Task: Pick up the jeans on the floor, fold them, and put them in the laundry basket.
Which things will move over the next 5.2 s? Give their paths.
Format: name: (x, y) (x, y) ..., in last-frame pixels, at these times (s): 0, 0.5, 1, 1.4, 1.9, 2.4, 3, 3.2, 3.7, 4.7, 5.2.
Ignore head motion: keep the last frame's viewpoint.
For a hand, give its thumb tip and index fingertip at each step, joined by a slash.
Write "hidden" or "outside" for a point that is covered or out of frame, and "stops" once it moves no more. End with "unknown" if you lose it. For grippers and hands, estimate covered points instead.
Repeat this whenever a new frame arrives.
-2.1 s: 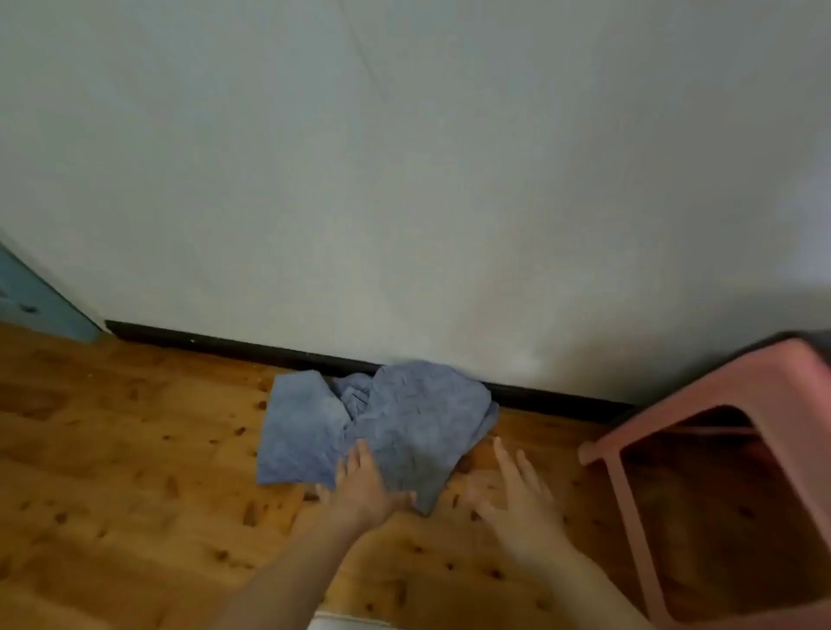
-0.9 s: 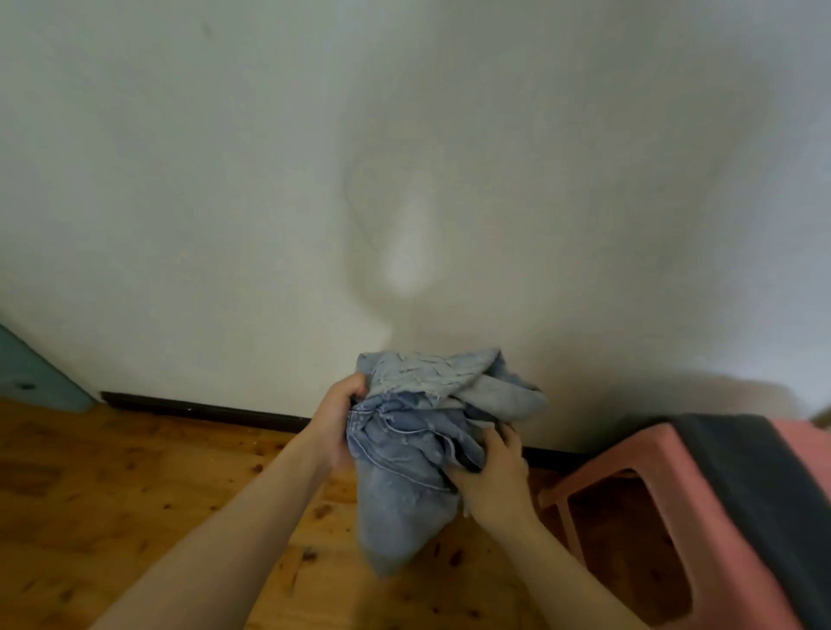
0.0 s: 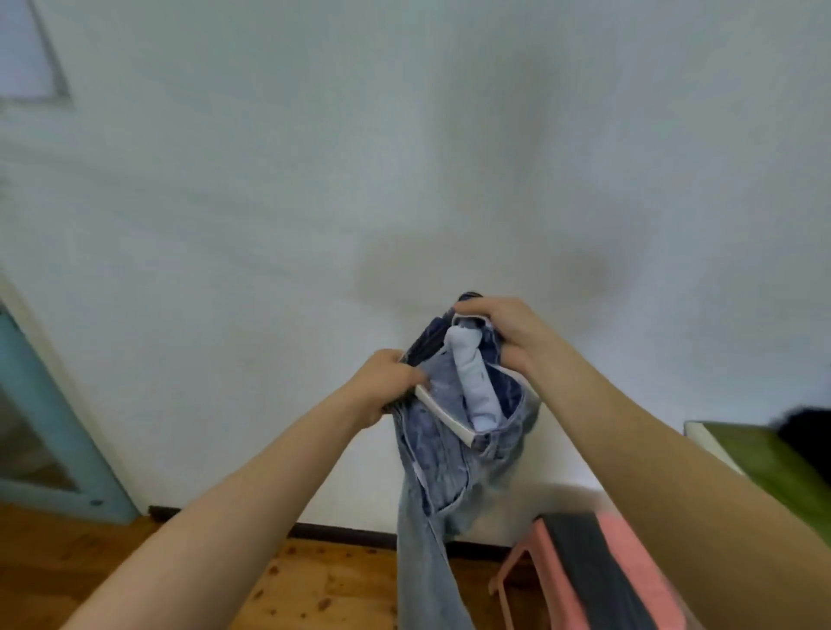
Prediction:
blue denim jeans: (457, 435) (427, 430) (441, 414) (491, 388) (499, 415) (475, 423) (451, 423) (458, 427) (444, 427) (442, 413) (444, 422)
left hand: (425, 387)/(428, 382) (412, 315)/(408, 306) (420, 292)/(419, 327) (361, 336)/(397, 228) (418, 327)/(413, 334) (410, 312)/(375, 329) (393, 315)/(356, 312) (375, 280)/(376, 301) (456, 289)/(446, 287) (444, 283)/(426, 218) (463, 288)/(448, 283)
right hand: (449, 311)/(448, 319) (479, 360)/(514, 320) (505, 234)/(476, 238) (522, 189)/(469, 210) (591, 225)/(597, 240) (587, 255)/(590, 267) (572, 277)/(583, 273) (564, 316)/(570, 321) (469, 264)/(476, 263) (483, 245)/(451, 234) (489, 278)/(475, 225)

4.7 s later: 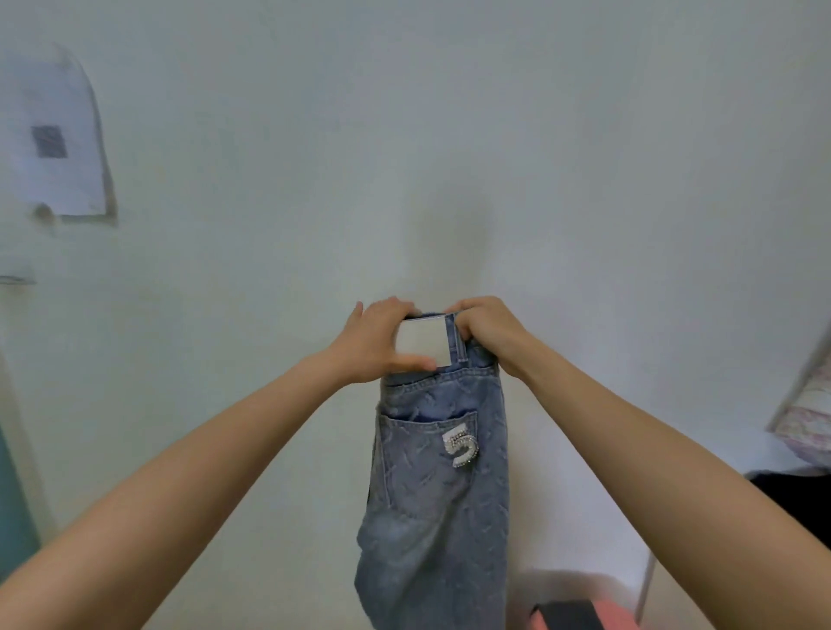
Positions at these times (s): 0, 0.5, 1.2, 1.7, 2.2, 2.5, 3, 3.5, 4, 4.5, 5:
blue denim jeans: (441, 474) (443, 482) (431, 508) (468, 508) (438, 502) (420, 503) (447, 506) (451, 502) (456, 494) (451, 467) (457, 480)
left hand: (438, 366)/(422, 317) (453, 369)/(440, 366) (435, 346)/(411, 380) (440, 444)/(453, 359) (434, 443)/(442, 410) (426, 443)/(442, 426) (446, 473)/(438, 357) (428, 435)/(452, 375) (423, 420)/(435, 354) (422, 406)/(440, 332) (415, 415)/(441, 333)
right hand: (466, 337)/(442, 330) (472, 361)/(459, 322) (439, 428)/(445, 419) (456, 429)/(454, 424) (470, 494)/(456, 394) (455, 446)/(447, 388) (459, 412)/(455, 390) (489, 413)/(466, 371) (470, 371)/(501, 361) (477, 374)/(469, 367) (461, 370)/(468, 350)

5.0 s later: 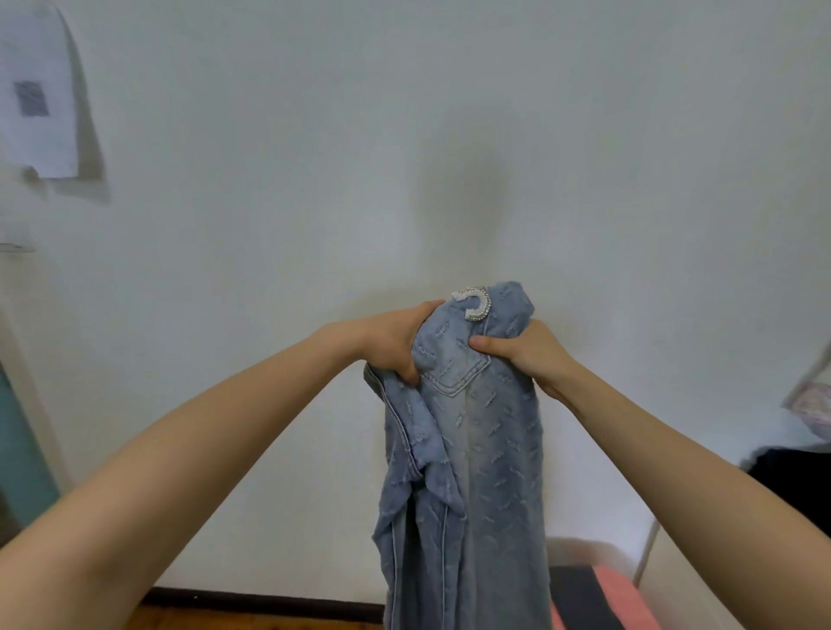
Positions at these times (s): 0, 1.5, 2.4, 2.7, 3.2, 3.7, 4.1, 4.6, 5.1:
blue denim jeans: (462, 455) (433, 481) (447, 479) (428, 481) (444, 481) (466, 494) stops
left hand: (420, 388)/(448, 303) (411, 420)/(442, 327) (430, 421)/(439, 377) (414, 414)/(429, 363) (402, 441)/(459, 364) (430, 395)/(451, 345) (431, 411)/(455, 355) (448, 462)/(459, 350) (437, 394)/(456, 339)
right hand: (468, 342)/(476, 321) (485, 402)/(453, 354) (472, 438)/(450, 345) (464, 400)/(444, 350) (468, 410)/(454, 372) (465, 429)/(448, 346) (499, 424)/(474, 356) (478, 412)/(468, 365) (485, 410)/(470, 356)

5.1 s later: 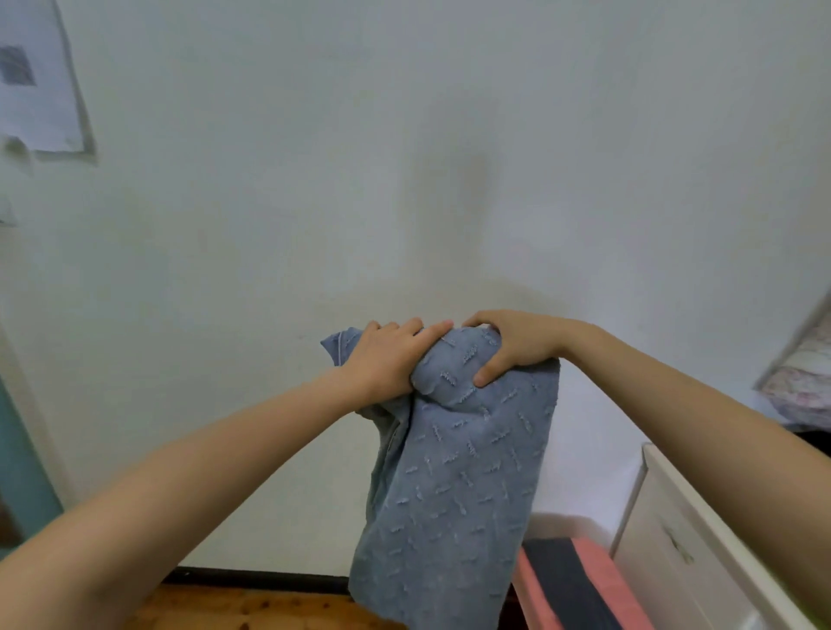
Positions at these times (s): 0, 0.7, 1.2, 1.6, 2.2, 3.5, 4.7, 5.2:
blue denim jeans: (454, 461) (466, 471) (468, 445) (464, 459) (457, 463) (455, 456) (467, 426) (456, 404)
left hand: (429, 369)/(448, 317) (427, 420)/(449, 377) (426, 438)/(446, 333) (431, 384)/(452, 337) (415, 400)/(440, 350) (428, 417)/(442, 351) (413, 412)/(434, 340) (441, 392)/(449, 317)
right hand: (474, 383)/(461, 333) (491, 418)/(461, 354) (473, 378)/(464, 330) (472, 400)/(462, 363) (484, 444)/(468, 339) (460, 463)/(442, 350) (484, 413)/(466, 368) (500, 419)/(475, 328)

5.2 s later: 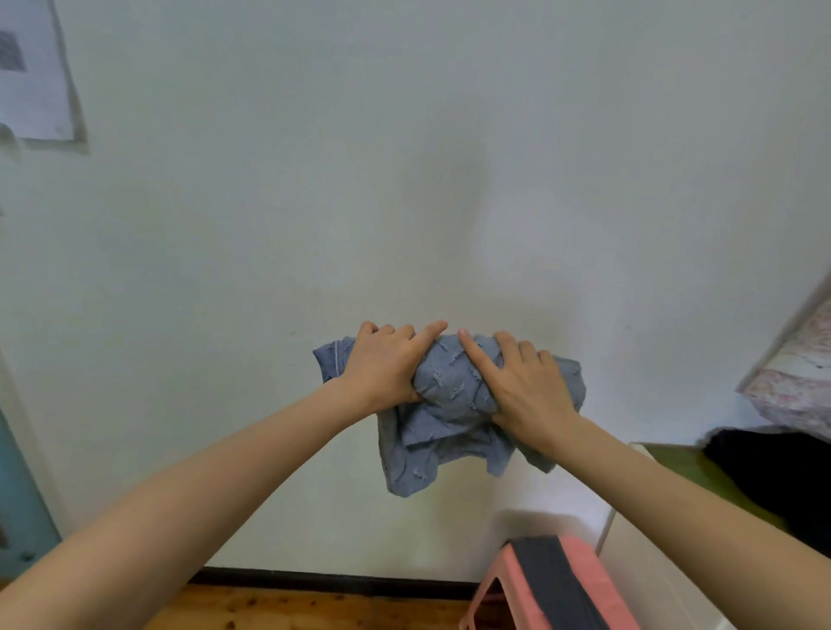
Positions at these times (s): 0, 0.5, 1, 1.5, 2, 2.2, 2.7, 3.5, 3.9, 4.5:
blue denim jeans: (448, 400) (450, 428) (453, 405) (459, 396) (459, 446) (460, 447) (455, 466) (425, 595) outside outside
left hand: (434, 388)/(443, 313) (410, 463)/(441, 349) (366, 448)/(431, 364) (429, 401)/(460, 342) (406, 479)/(436, 384) (401, 467)/(435, 386) (412, 459)/(424, 429) (376, 557)/(386, 546) outside outside
right hand: (491, 415)/(469, 325) (479, 421)/(463, 357) (473, 409)/(463, 361) (493, 428)/(475, 343) (501, 462)/(478, 406) (499, 465)/(475, 423) (523, 480)/(489, 407) (473, 580)/(473, 563) outside outside

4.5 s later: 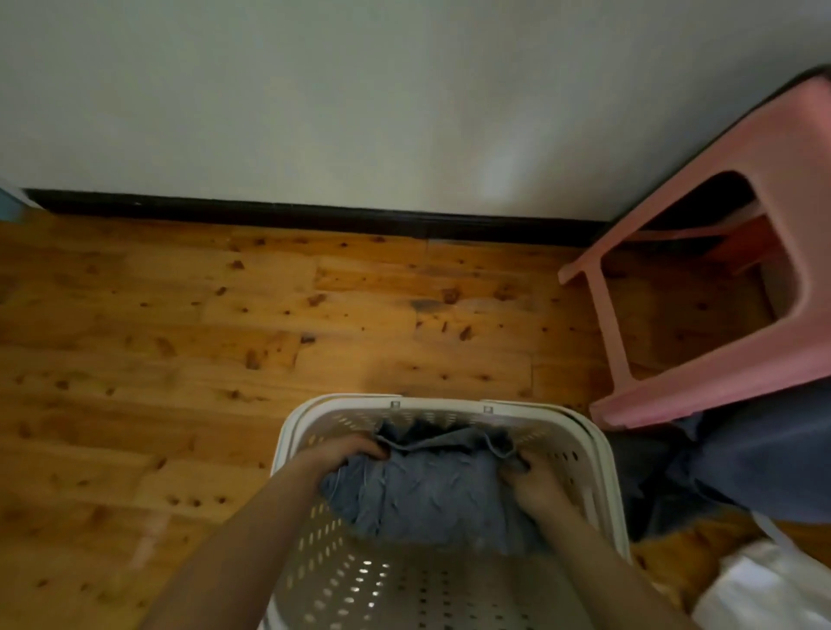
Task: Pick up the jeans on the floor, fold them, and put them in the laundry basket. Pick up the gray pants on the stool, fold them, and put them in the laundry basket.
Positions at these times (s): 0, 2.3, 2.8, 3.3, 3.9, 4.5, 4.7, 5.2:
gray drawstring pants: (740, 461) outside outside hidden hidden hidden hidden hidden
left hand: (393, 457)/(396, 460) outside outside unknown
right hand: (505, 467)/(501, 476) outside unknown

